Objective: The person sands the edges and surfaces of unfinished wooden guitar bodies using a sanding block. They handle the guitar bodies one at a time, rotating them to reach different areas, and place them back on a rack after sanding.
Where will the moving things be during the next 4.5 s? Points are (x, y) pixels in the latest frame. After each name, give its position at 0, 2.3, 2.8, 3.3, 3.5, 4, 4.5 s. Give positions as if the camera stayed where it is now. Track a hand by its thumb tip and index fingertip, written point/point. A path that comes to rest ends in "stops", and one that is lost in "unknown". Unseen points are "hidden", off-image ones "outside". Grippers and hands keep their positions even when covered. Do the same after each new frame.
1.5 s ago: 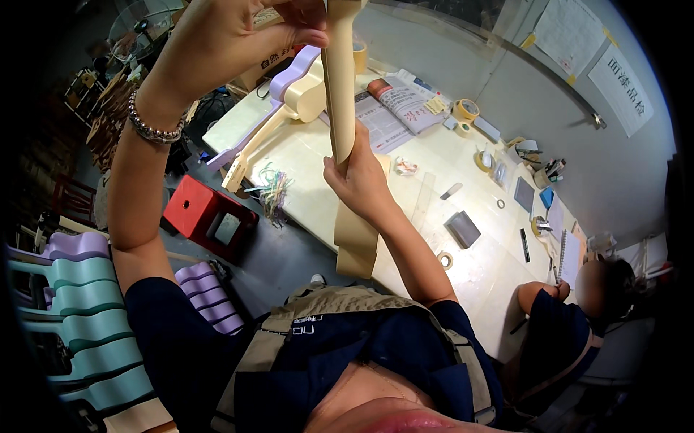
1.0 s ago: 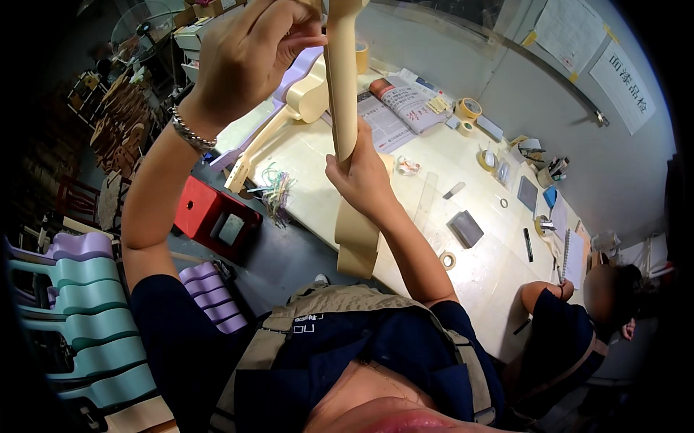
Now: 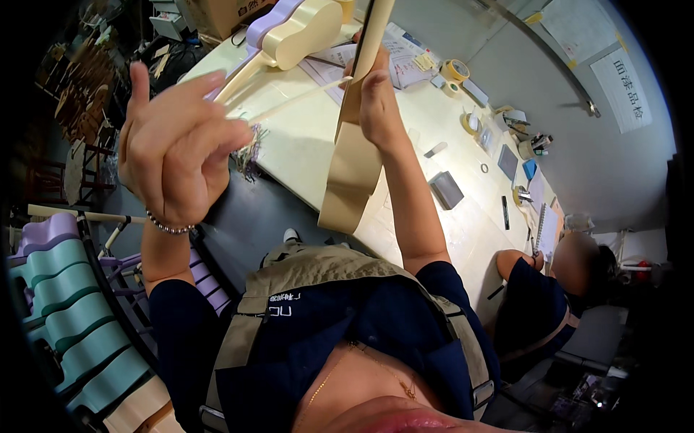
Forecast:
cream wooden guitar: (354, 135) (388, 134) (374, 232) (370, 244) (370, 239) stops
scraper blade with white wrapped handle: (436, 149) hidden hidden hidden hidden (441, 152) (403, 179)
strip of masking tape: (295, 101) (141, 181) hidden hidden hidden hidden hidden
left hand: (250, 118)/(233, 118) (221, 185)/(219, 183) (252, 131)/(246, 120) (353, 186)/(354, 186) (366, 195)/(355, 184) (372, 210)/(355, 183) (373, 206)/(360, 186)
right hand: (381, 75)/(359, 36) (406, 82)/(440, 62) (349, 199)/(349, 172) (411, 155)/(419, 164) (430, 152)/(437, 163) (432, 155)/(442, 155) (379, 172)/(377, 170)

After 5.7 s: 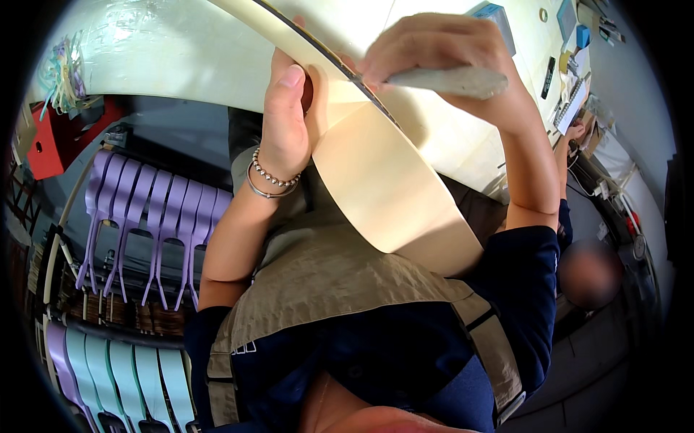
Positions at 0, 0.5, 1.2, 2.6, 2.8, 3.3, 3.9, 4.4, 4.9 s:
gray sanding block: (496, 24) (496, 24) (496, 24) (415, 88) (410, 82) (412, 79) (390, 50) (384, 48) (359, 34)
scraper blade with white wrapped handle: (436, 81) (447, 90) outside hidden hidden hidden hidden hidden hidden
left hand: (292, 61)/(302, 20) (287, 62)/(313, 25) (337, 83)/(305, 25) (281, 47)/(302, 26) (280, 47)/(303, 25) (281, 46)/(303, 26) (286, 49)/(307, 26) (288, 49)/(314, 26) (295, 46)/(319, 25)
right hand: (394, 83)/(384, 74) (405, 95)/(399, 84) outside (394, 99)/(398, 45) (389, 89)/(390, 40) (400, 81)/(398, 33) (367, 69)/(375, 13) (381, 60)/(382, 11) (360, 52)/outside

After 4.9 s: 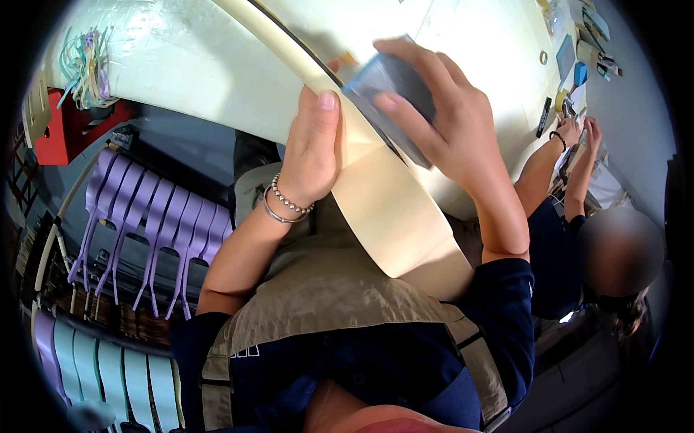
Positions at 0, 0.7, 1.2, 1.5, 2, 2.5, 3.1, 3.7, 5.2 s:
cream wooden guitar: (374, 184) (374, 184) (375, 180) (379, 181) (380, 179) (378, 180) (385, 183) (582, 141) (296, 42)
gray sanding block: (388, 97) (363, 71) outside outside outside (385, 84) outside (567, 68) (377, 122)
left hand: (323, 89)/(341, 65) (333, 97)/(347, 74) (340, 103)/(345, 72) (344, 107)/(348, 79) (343, 104)/(349, 77) (338, 101)/(341, 69) (352, 101)/(351, 74) unknown
right hand: (381, 102)/(391, 52) (335, 36)/(345, 3) outside outside outside (340, 50)/(351, 15) outside (634, 147)/(612, 94) (403, 167)/(420, 138)

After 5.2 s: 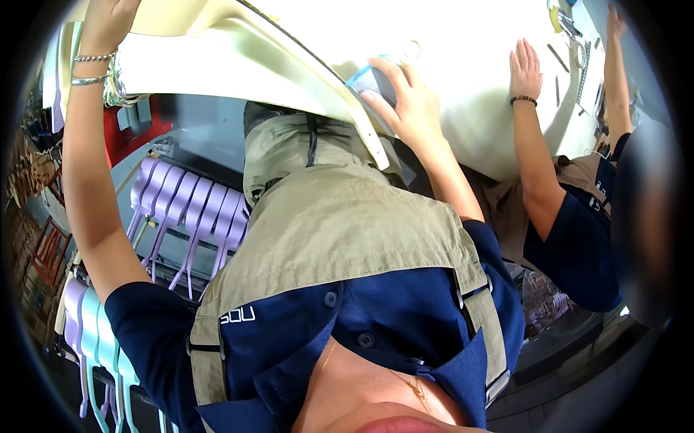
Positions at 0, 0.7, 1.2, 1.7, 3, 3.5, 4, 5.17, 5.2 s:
cream wooden guitar: (201, 15) (188, 6) outside outside (185, 16) (148, 7) (130, 7) (114, 11) (115, 10)
gray sanding block: (374, 87) (367, 74) (299, 7) outside outside stops
left hand: outside outside outside outside (280, 49)/(288, 37) (215, 20)/(231, 10) (181, 10)/(202, 4) (165, 9)/outside (164, 9)/outside
right hand: (363, 95)/(374, 64) (358, 86)/(366, 54) (275, 9)/outside outside outside outside outside outside outside

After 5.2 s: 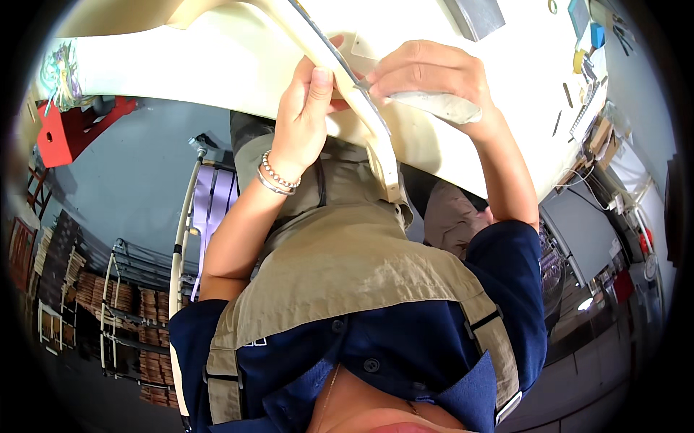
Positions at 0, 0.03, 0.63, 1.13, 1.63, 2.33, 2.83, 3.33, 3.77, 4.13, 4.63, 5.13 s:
cream wooden guitar: (173, 13) (175, 13) (157, 8) (158, 7) outside hidden outside (462, 290) (434, 329) (440, 340) (426, 344) (415, 349)
scraper blade with white wrapped handle: (425, 103) (426, 104) (431, 122) (442, 144) (434, 14) (392, 29) stops
left hand: (321, 63)/(336, 41) (320, 63)/(336, 41) (323, 61)/(341, 39) (326, 63)/(346, 41) (395, 119)/(374, 69) outside (534, 240)/(542, 209) (438, 356)/(417, 351) (448, 292)/(440, 289) (458, 259)/(452, 255) (457, 249)/(450, 245) (460, 248)/(452, 244)
right hand: (395, 102)/(387, 91) (394, 100)/(386, 89) (411, 125)/(397, 110) (419, 138)/(413, 131) (439, 26)/(442, 3) (387, 169)/(411, 156) (433, 274)/(456, 236) (401, 403)/(402, 393) (447, 375)/(443, 369) (449, 378)/(443, 375) (419, 385)/(407, 383) (402, 379)/(392, 389)

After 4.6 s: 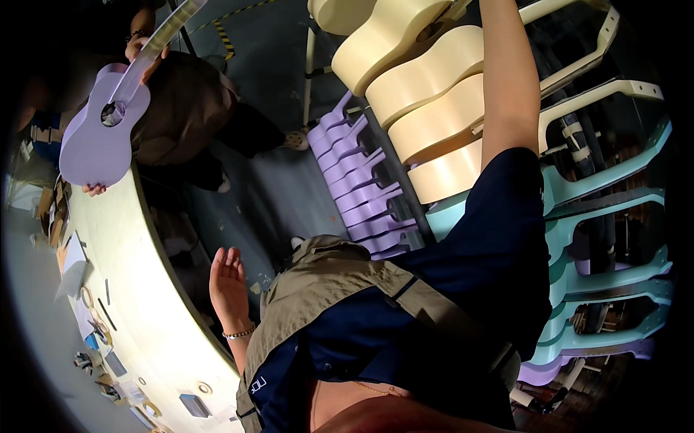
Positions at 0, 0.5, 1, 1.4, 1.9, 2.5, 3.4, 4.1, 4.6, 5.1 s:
cream wooden guitar: (401, 30) (441, 26) (419, 23) (419, 23) (419, 23) (419, 23) hidden hidden hidden hidden
cream wooden guitar with taped fretboard: (342, 13) (342, 13) (342, 13) outside (313, 7) (230, 309) (287, 374) (267, 364) (272, 380) (297, 394)
left hand: (219, 258)/(230, 242) (216, 236)/(229, 223) (204, 227)/(216, 215) (204, 269)/(209, 260) (196, 209)/(178, 191) (222, 432)/(216, 420) outside outside outside outside
right hand: outside outside outside outside outside (185, 392)/(137, 375) (189, 334)/(206, 344) (185, 334)/(200, 341) (221, 340)/(215, 341) (234, 367)/(212, 370)

